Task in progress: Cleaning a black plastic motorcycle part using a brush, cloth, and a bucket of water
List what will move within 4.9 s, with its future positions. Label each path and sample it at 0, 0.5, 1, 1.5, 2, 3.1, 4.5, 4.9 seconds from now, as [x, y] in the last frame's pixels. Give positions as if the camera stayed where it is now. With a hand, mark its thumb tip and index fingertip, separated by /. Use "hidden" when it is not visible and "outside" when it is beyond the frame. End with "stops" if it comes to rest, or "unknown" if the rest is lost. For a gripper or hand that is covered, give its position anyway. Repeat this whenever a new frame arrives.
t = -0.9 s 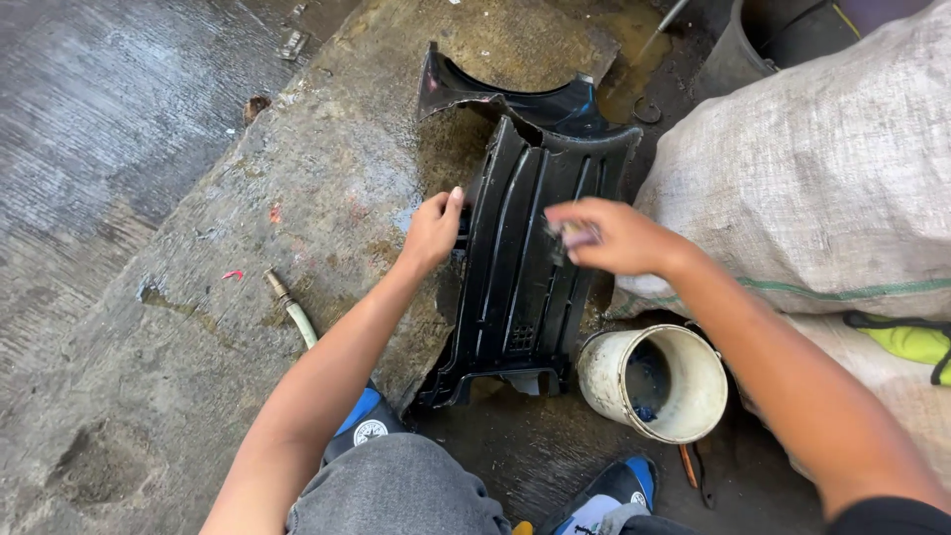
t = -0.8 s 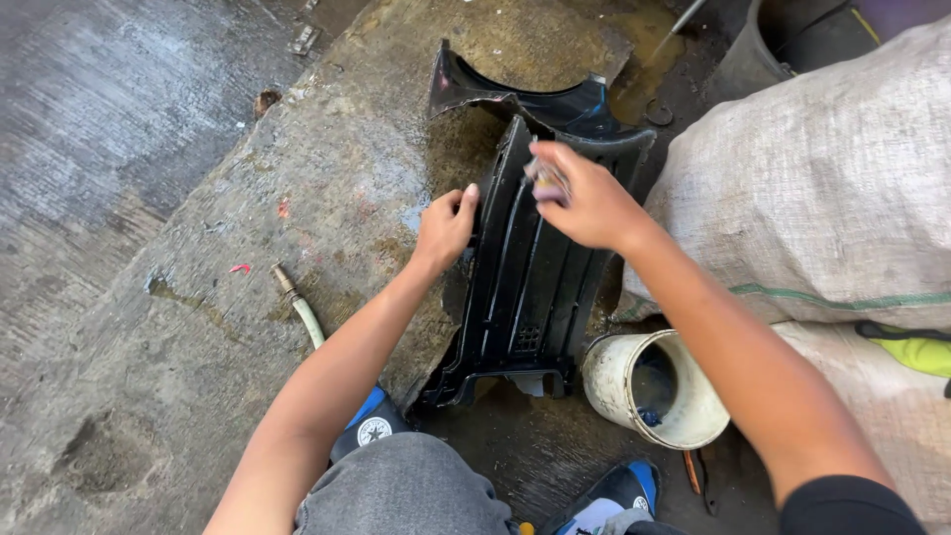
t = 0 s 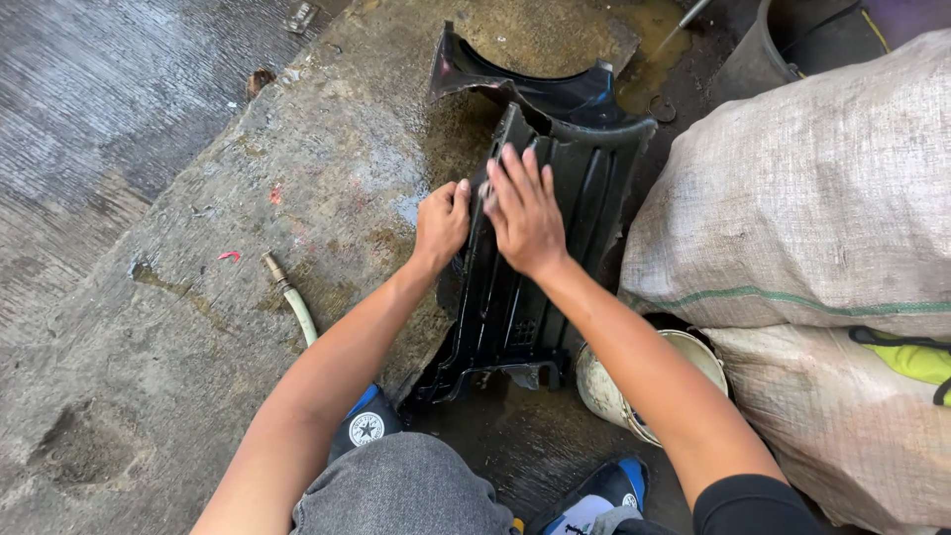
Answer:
small grey-purple scrubbing cloth: [487, 193] [472, 315] [484, 299] [469, 326] [480, 336] [605, 354] [571, 146] [550, 198]
left hand: [465, 184]/[467, 209] [495, 213]/[472, 190] [492, 254]/[473, 188] [490, 259]/[471, 185] [490, 259]/[472, 186] [486, 269]/[469, 191] [480, 280]/[467, 198] [479, 284]/[464, 198]
right hand: [484, 204]/[488, 162] [472, 332]/[469, 301] [478, 316]/[483, 303] [463, 336]/[459, 323] [469, 359]/[458, 345] [615, 369]/[600, 354] [580, 174]/[563, 152] [562, 206]/[540, 197]

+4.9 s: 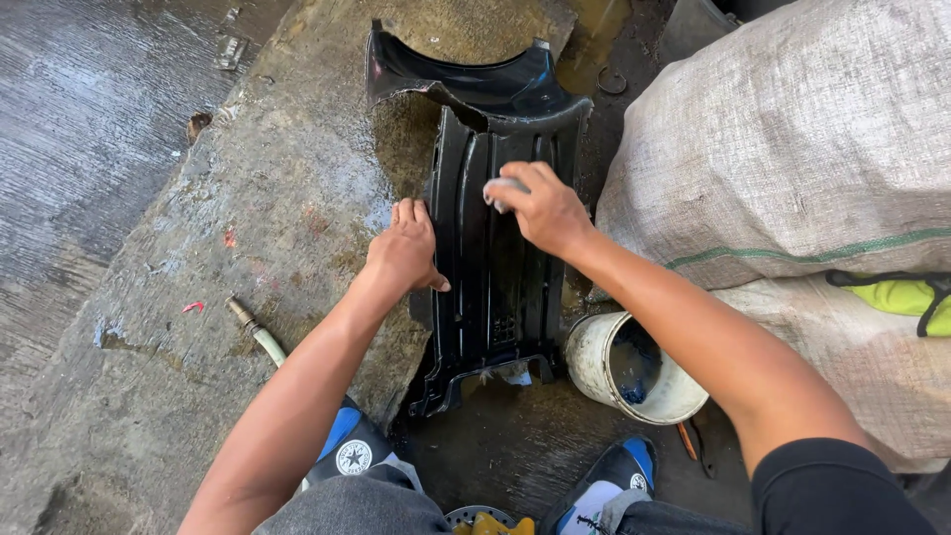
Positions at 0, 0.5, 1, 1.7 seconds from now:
small grey-purple scrubbing cloth: [501, 192] [540, 138] [551, 146] [536, 203]
right hand: [514, 198]/[490, 193] [539, 164]/[540, 135] [552, 161]/[553, 136] [538, 219]/[530, 208]

